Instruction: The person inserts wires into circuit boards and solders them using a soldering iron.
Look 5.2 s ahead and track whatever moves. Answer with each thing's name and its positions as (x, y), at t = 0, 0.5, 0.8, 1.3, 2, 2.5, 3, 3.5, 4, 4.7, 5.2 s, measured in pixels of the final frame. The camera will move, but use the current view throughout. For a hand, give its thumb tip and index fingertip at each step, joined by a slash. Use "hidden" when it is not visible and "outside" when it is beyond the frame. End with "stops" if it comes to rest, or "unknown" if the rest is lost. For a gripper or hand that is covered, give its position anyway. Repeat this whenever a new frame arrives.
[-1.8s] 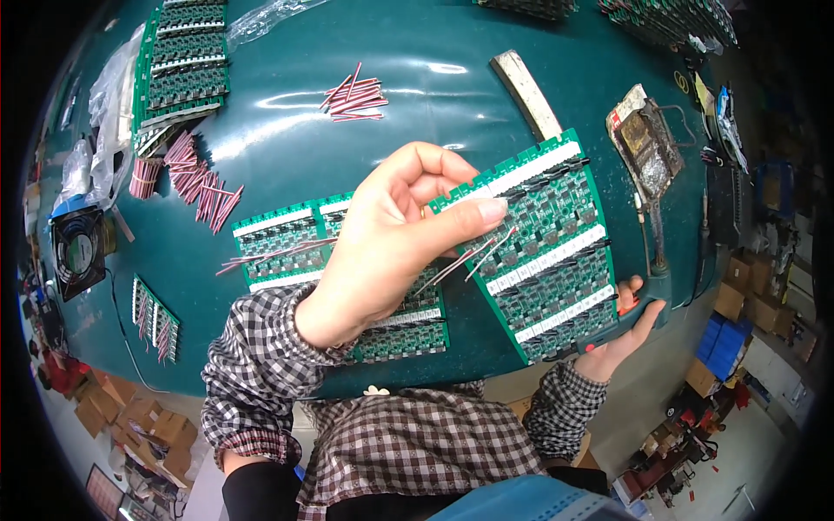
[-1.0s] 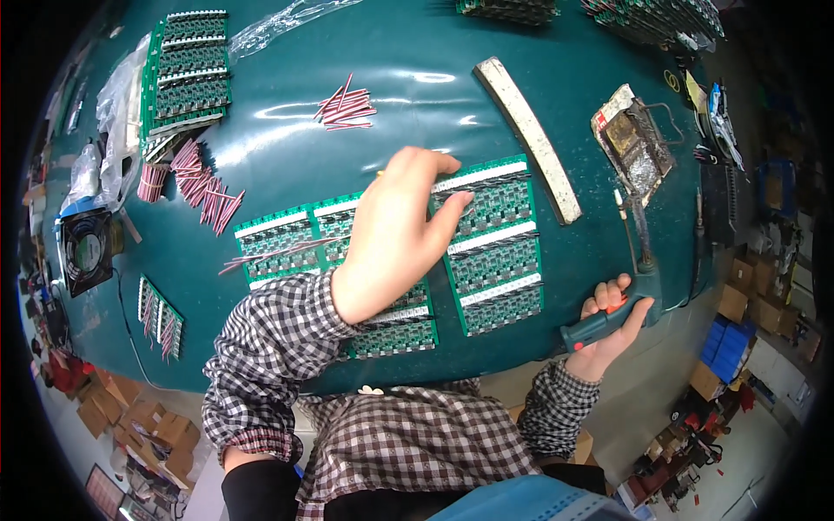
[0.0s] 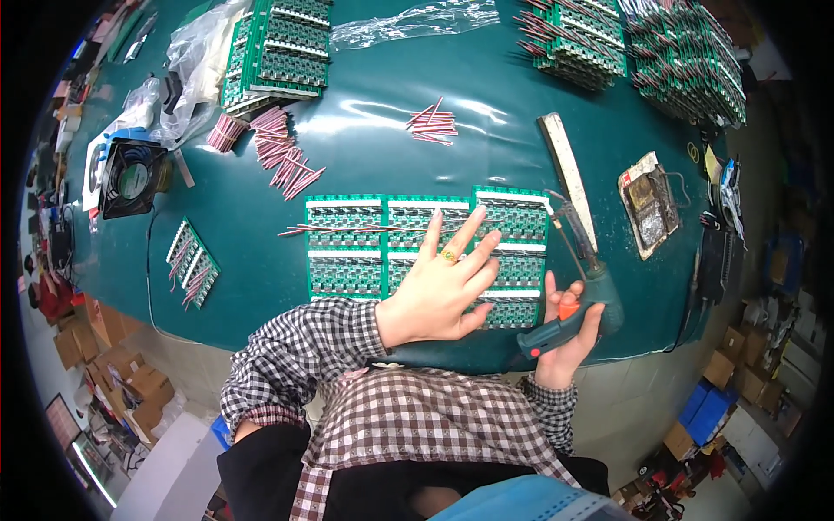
teal soldering gun: (598, 289) (638, 300) (636, 299) (650, 312) (642, 311) (639, 313) (639, 312) (638, 310) (638, 312) (622, 317) (602, 306)
left hand: (486, 306)/(493, 264) (424, 143)/(422, 134) (434, 148)/(429, 139) (457, 187)/(452, 178) (477, 252)/(494, 236) (485, 238)/(501, 224) (481, 230)/(494, 220) (482, 235)/(491, 229) (489, 223)/(493, 219) (498, 218)/(497, 216) (498, 218)/(497, 218)
right hand: (604, 305)/(578, 284) (639, 318)/(616, 292) (637, 319)/(616, 295) (649, 333)/(629, 306) (640, 332)/(621, 306) (637, 334)/(618, 307) (637, 334)/(616, 306) (636, 333)/(615, 305) (636, 334)/(615, 308) (615, 338)/(604, 312) (589, 330)/(587, 307)

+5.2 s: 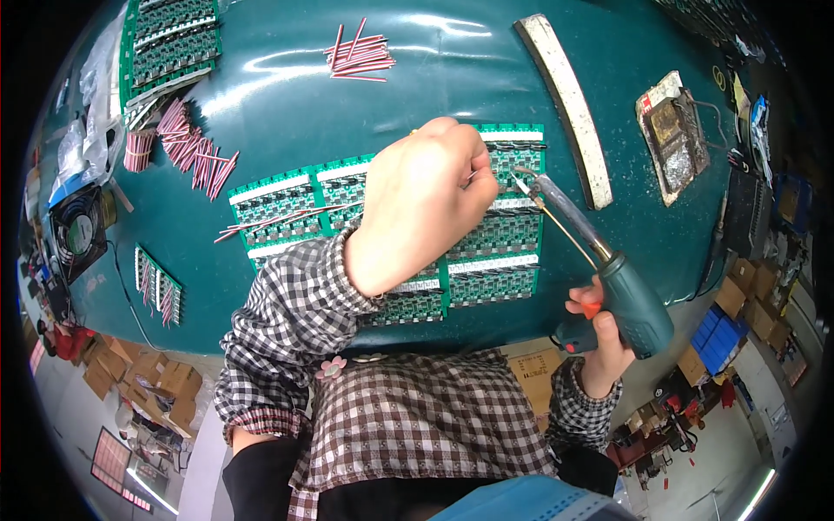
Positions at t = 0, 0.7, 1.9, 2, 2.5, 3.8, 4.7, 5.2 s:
right hand: (603, 315)/(601, 274) (587, 319)/(593, 282) (583, 315)/(591, 287) (571, 321)/(606, 279) (591, 319)/(598, 285) (582, 319)/(594, 284) stops

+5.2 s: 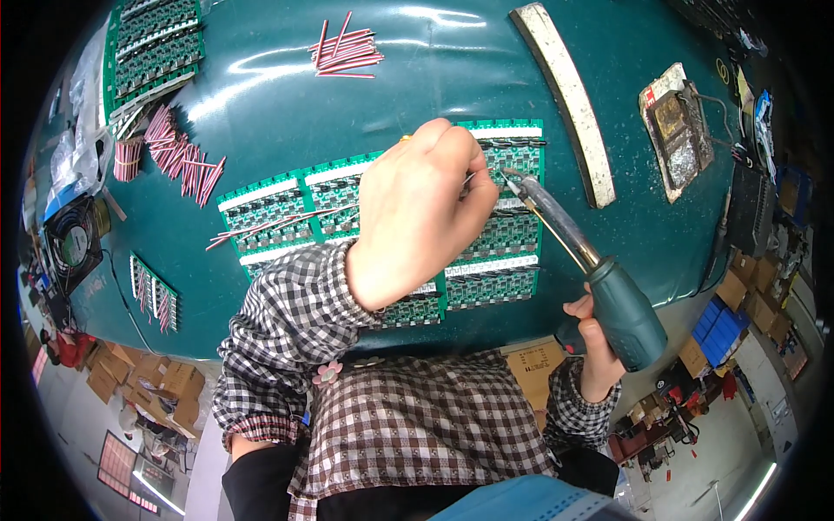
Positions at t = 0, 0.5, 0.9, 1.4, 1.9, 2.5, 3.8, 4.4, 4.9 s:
teal soldering gun: (612, 284) (614, 284) (611, 285) (616, 285) (703, 307) (646, 302) (611, 285) stops
short red and white wire: (469, 180) (470, 178) (468, 179) (474, 180) (451, 176) hidden hidden hidden hidden
right hand: (584, 320)/(600, 282) (587, 320)/(600, 281) (584, 319)/(599, 281) (590, 323)/(601, 284) (693, 321)/(699, 304) (628, 338)/(625, 295) (589, 320)/(593, 280) (589, 318)/(594, 280) unknown

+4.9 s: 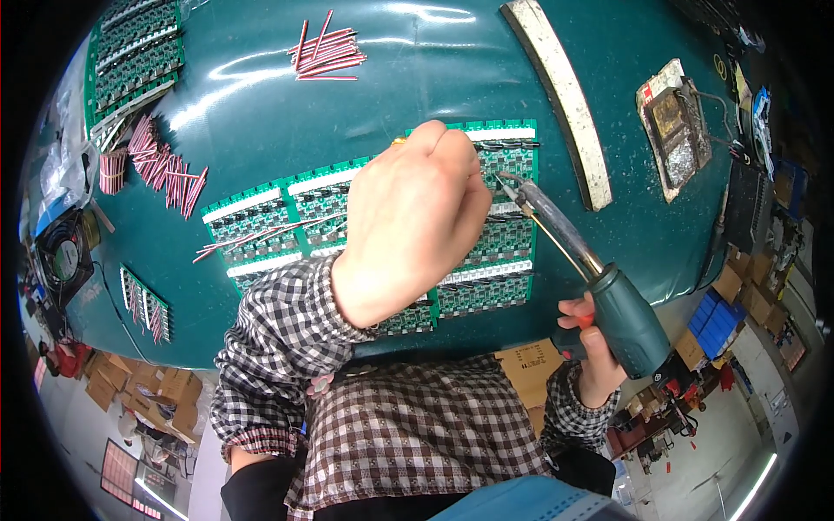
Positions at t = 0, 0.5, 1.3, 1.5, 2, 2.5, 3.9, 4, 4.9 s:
teal soldering gun: (608, 289) (609, 291) (606, 291) (605, 290) (603, 290) (601, 291) (665, 261) stops

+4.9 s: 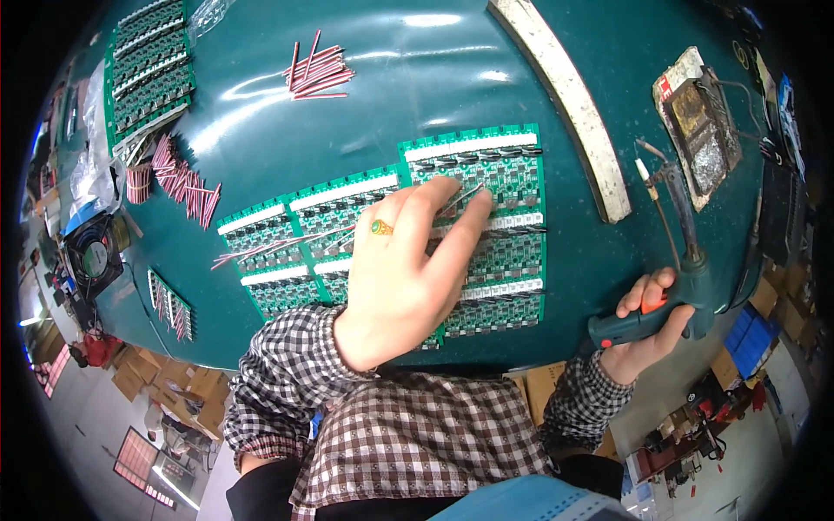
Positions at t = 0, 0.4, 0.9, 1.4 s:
teal soldering gun: (696, 277) (694, 275) (702, 291) (738, 295)
short red and white wire: (461, 198) (460, 194) (475, 186) hidden
left hand: (442, 240)/(481, 197) (440, 203)/(444, 196) (450, 197)/(450, 194) (459, 190)/(453, 188)
right hand: (695, 312)/(663, 273) (694, 313)/(662, 273) (700, 330)/(680, 287) (721, 331)/(725, 297)

